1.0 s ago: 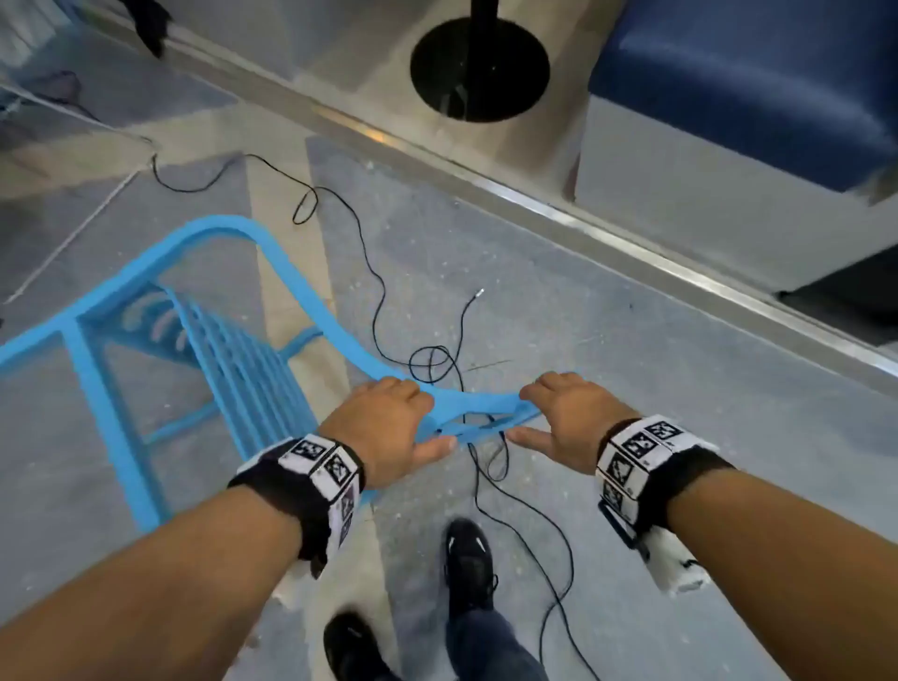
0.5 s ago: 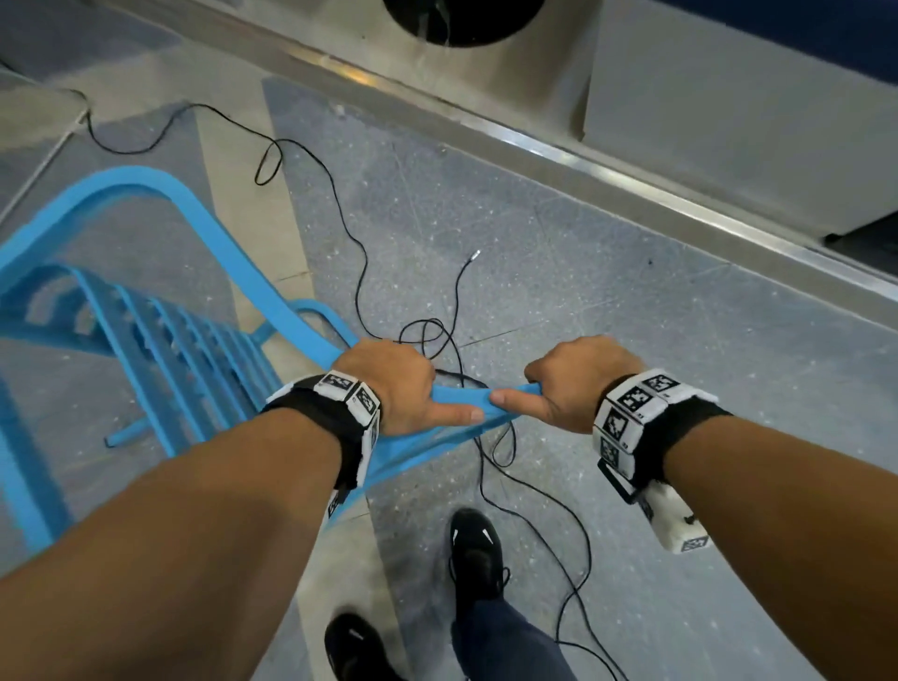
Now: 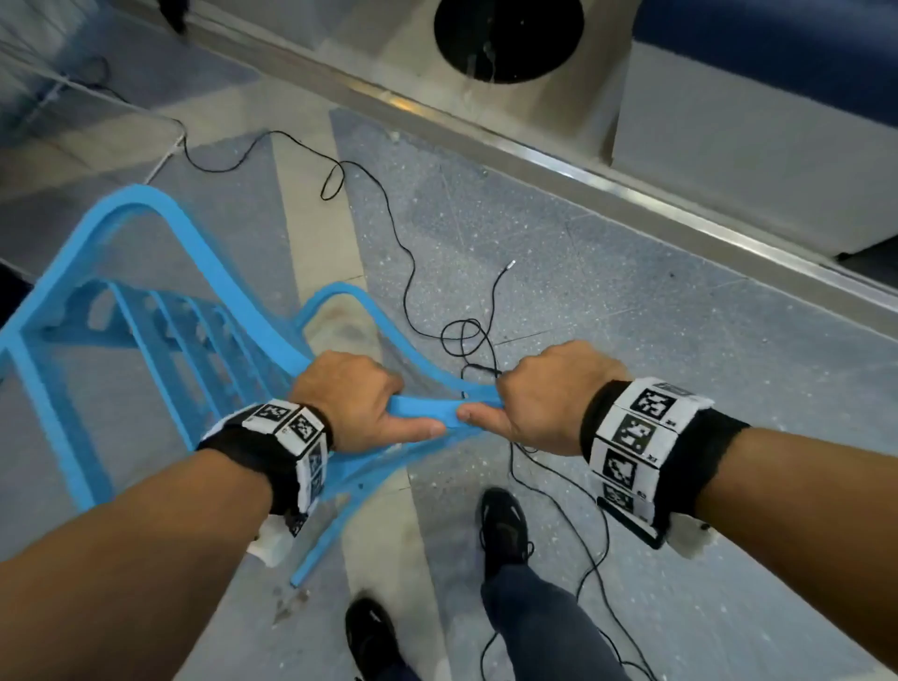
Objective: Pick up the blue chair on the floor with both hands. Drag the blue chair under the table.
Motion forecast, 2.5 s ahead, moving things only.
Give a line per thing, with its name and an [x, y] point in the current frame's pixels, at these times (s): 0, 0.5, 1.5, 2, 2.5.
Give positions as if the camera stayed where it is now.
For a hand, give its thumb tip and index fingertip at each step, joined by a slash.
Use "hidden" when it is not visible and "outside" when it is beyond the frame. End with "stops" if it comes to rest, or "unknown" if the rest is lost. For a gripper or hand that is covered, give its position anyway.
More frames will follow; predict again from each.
blue slatted plastic chair: [232, 358] outside outside hidden outside
left hand: [441, 433]/[373, 411] outside outside unknown
right hand: [461, 413]/[529, 410] outside outside outside outside

